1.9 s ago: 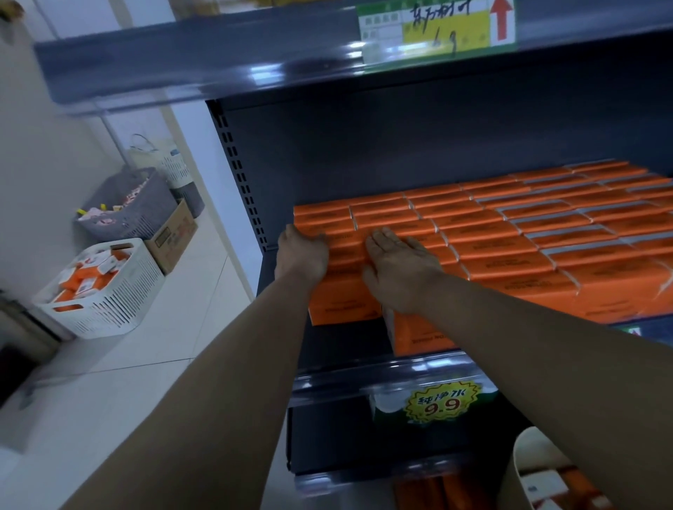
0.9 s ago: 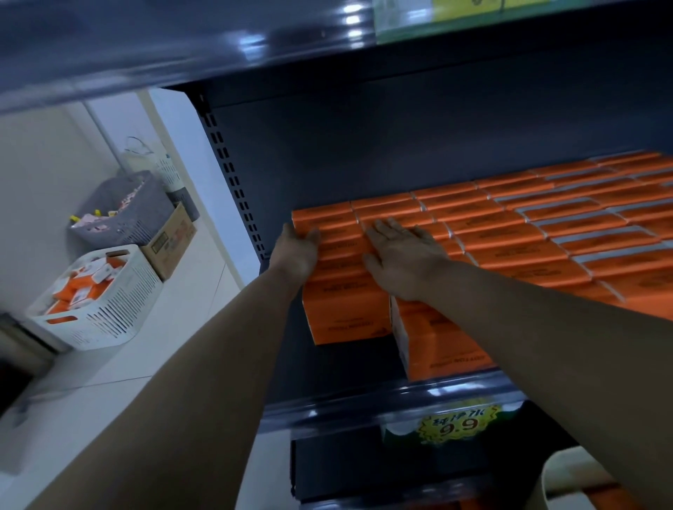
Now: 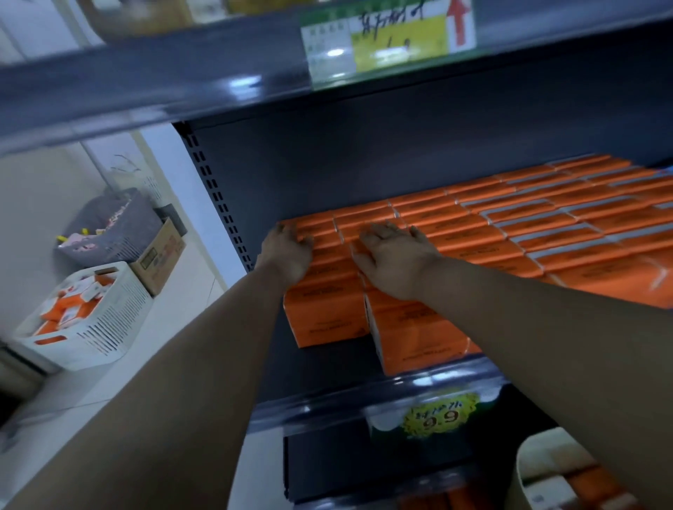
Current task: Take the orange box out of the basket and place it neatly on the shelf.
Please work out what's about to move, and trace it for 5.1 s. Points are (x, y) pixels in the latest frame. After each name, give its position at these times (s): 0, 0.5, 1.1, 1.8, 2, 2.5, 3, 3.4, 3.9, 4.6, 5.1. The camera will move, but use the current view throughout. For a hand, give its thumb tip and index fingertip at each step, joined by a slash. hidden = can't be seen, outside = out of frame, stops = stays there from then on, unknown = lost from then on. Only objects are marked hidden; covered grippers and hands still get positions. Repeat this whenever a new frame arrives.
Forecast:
orange tissue box: (594, 486) (594, 486) (594, 486) (594, 486) (594, 486) (594, 486) (603, 489) (607, 488) outside (542, 424) (325, 342)
orange tissue box: (617, 505) (617, 505) (617, 505) (628, 509) (628, 506) outside outside outside outside (600, 496) (435, 423)
left hand: (311, 231)/(298, 224) (446, 318)/(430, 282) outside/(658, 461) (610, 508)/(599, 497) (601, 504)/(588, 489) (593, 493)/(585, 491) (605, 506)/(595, 490) (604, 489)/(596, 473) outside/(617, 494) (540, 445)/(528, 392) (278, 354)/(286, 313)
right hand: (355, 251)/(360, 230) (521, 360)/(511, 316) outside outside/(626, 502) outside/(607, 508) outside outside outside outside outside/(646, 466) (489, 441)/(443, 373)

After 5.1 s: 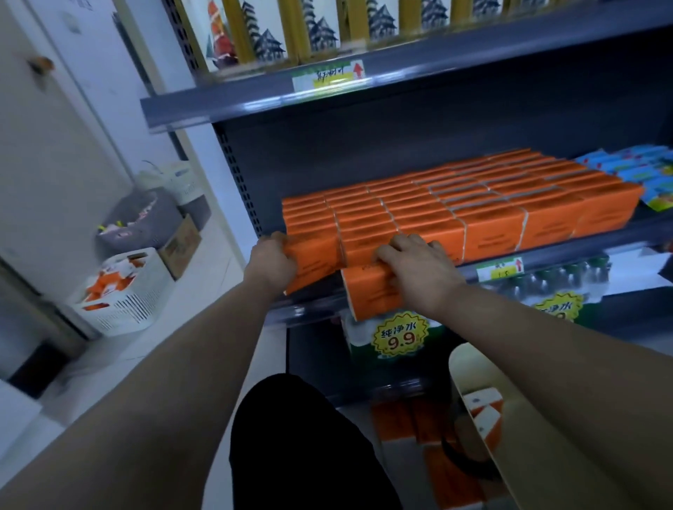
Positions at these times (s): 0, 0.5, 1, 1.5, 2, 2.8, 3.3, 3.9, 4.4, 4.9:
orange tissue box: (312, 259) (309, 253) (315, 243) stops
orange tissue box: (372, 289) (327, 275) (308, 266) (324, 265) stops
orange tissue box: (483, 400) (483, 400) (483, 400) (483, 400) (483, 400) (483, 400) (483, 400) (493, 400) (491, 403) (503, 412)
orange tissue box: (489, 425) (489, 425) (489, 425) (489, 425) (489, 425) (489, 425) (489, 425) (496, 435) (547, 462) (548, 455)
left hand: (283, 256)/(287, 237) (286, 253)/(302, 245) (312, 273)/(303, 249) (315, 267)/(295, 237) (329, 264)/(310, 227) (530, 358)/(527, 341) (510, 400)/(502, 393) (493, 387)/(491, 390) (493, 401)/(496, 396) (498, 400)/(500, 395)
right hand: (396, 287)/(372, 252) (344, 264)/(325, 242) (314, 259)/(300, 241) (350, 264)/(353, 219) (372, 270)/(359, 223) (591, 400)/(580, 375) (568, 435)/(560, 419) (506, 441)/(501, 433) (563, 450)/(576, 462) (573, 467)/(556, 433)

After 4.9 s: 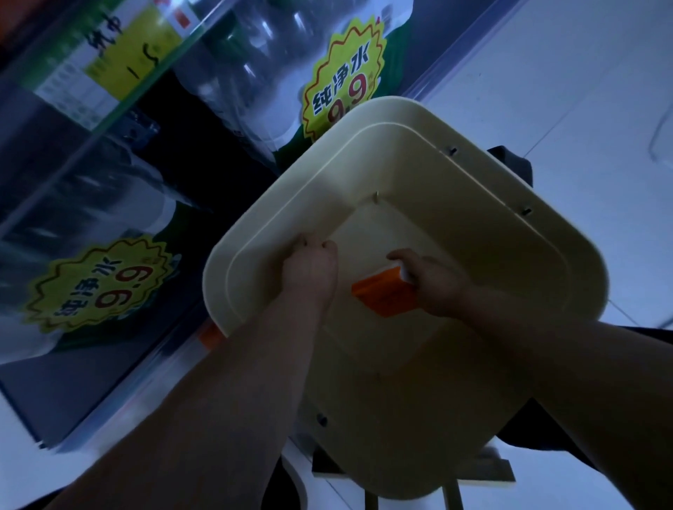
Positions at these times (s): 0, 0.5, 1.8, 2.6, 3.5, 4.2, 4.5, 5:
orange tissue box: (333, 257) (348, 261) outside hidden outside outside outside outside
orange tissue box: (386, 291) (384, 293) (41, 463) hidden hidden hidden hidden hidden
left hand: (320, 257)/(323, 241) (327, 274)/(315, 248) unknown
right hand: (412, 294)/(390, 256) (376, 289)/(390, 262) unknown

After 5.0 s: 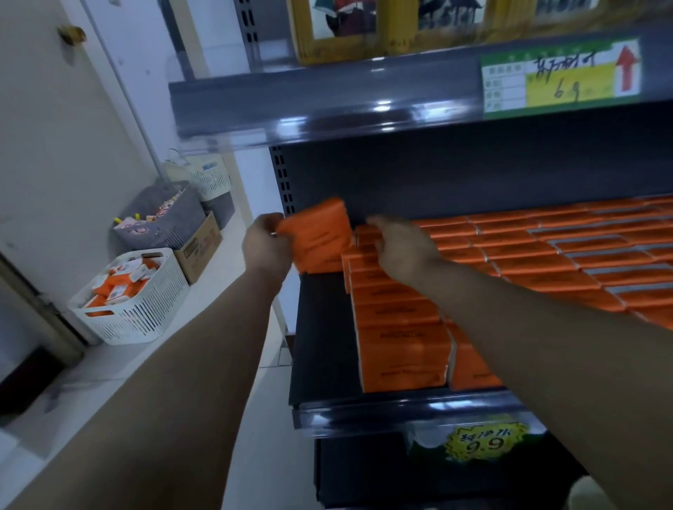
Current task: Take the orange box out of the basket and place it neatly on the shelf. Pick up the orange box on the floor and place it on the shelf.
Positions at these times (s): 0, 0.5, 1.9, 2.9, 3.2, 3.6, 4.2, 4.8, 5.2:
orange tissue box: (317, 233) (316, 269) (329, 272) stops
cream plastic basket with black handles: (591, 495) (591, 495) (591, 495) (591, 495) (591, 495) outside outside outside outside
left hand: (281, 238)/(280, 217) (286, 268)/(277, 246) (377, 283)/(376, 290) (532, 314)/(519, 289) (668, 438)/(672, 438) outside outside outside outside
right hand: (380, 239)/(368, 213) (356, 274)/(373, 244) (423, 322)/(426, 287) (591, 367)/(575, 319) outside outside outside outside outside

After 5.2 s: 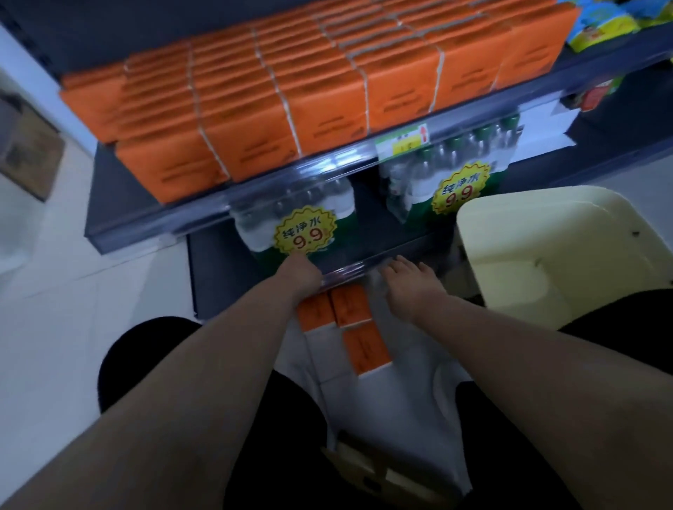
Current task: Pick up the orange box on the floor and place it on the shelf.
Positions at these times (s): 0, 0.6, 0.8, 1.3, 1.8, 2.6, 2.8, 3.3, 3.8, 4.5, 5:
orange tissue box: (314, 311) (314, 311) (314, 311) (314, 311) (313, 343) (304, 348) (299, 354) (299, 351) (283, 341) (180, 292) (17, 160)
orange tissue box: (350, 304) (350, 304) (350, 304) (350, 304) (354, 331) (353, 334) (353, 330) (333, 344) (327, 334) (297, 279) (121, 113)
left hand: (311, 274)/(309, 271) (314, 334)/(310, 320) (314, 340)/(315, 314) (307, 351)/(317, 318) (300, 359)/(306, 340) (291, 358)/(286, 342) (287, 367)/(282, 353) (291, 362)/(280, 351) (274, 351)/(261, 341) (152, 309)/(131, 281) outside
right hand: (390, 284)/(383, 262) (377, 333)/(374, 313) (373, 337)/(369, 314) (354, 339)/(353, 317) (349, 354)/(352, 348) (354, 339)/(346, 311) (358, 335)/(366, 304) (333, 356)/(344, 327) (321, 345)/(334, 315) (327, 281)/(302, 241) (138, 97)/(122, 40)

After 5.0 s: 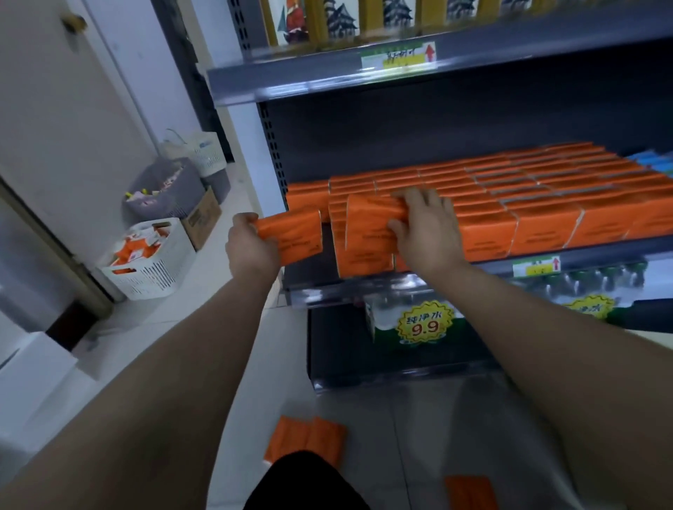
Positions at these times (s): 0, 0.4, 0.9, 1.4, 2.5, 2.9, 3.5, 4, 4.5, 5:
orange tissue box: (290, 237) (296, 213) (307, 211) (304, 200) (304, 200) (304, 200) (304, 200) hidden hidden hidden
orange tissue box: (375, 224) (362, 181) (362, 183) (317, 181) (309, 219) (308, 222) (308, 222) hidden hidden hidden
orange tissue box: (470, 493) (470, 493) (470, 493) (470, 493) (470, 493) (470, 493) (470, 493) (470, 493) (470, 493) (445, 491)
left hand: (266, 240)/(257, 219) (272, 218)/(269, 202) (297, 211)/(288, 202) (282, 203)/(280, 185) (302, 219)/(296, 215) (291, 228)/(278, 219) (374, 302)/(370, 299) (457, 421)/(448, 411) (442, 478)/(439, 459) (428, 485)/(419, 469)
right hand: (395, 218)/(397, 189) (379, 175)/(377, 153) (375, 177)/(374, 156) (330, 175)/(328, 153) (331, 216)/(346, 196) (334, 209)/(340, 192) (433, 315)/(416, 292) (530, 472)/(513, 449) outside (466, 502)/(461, 475)

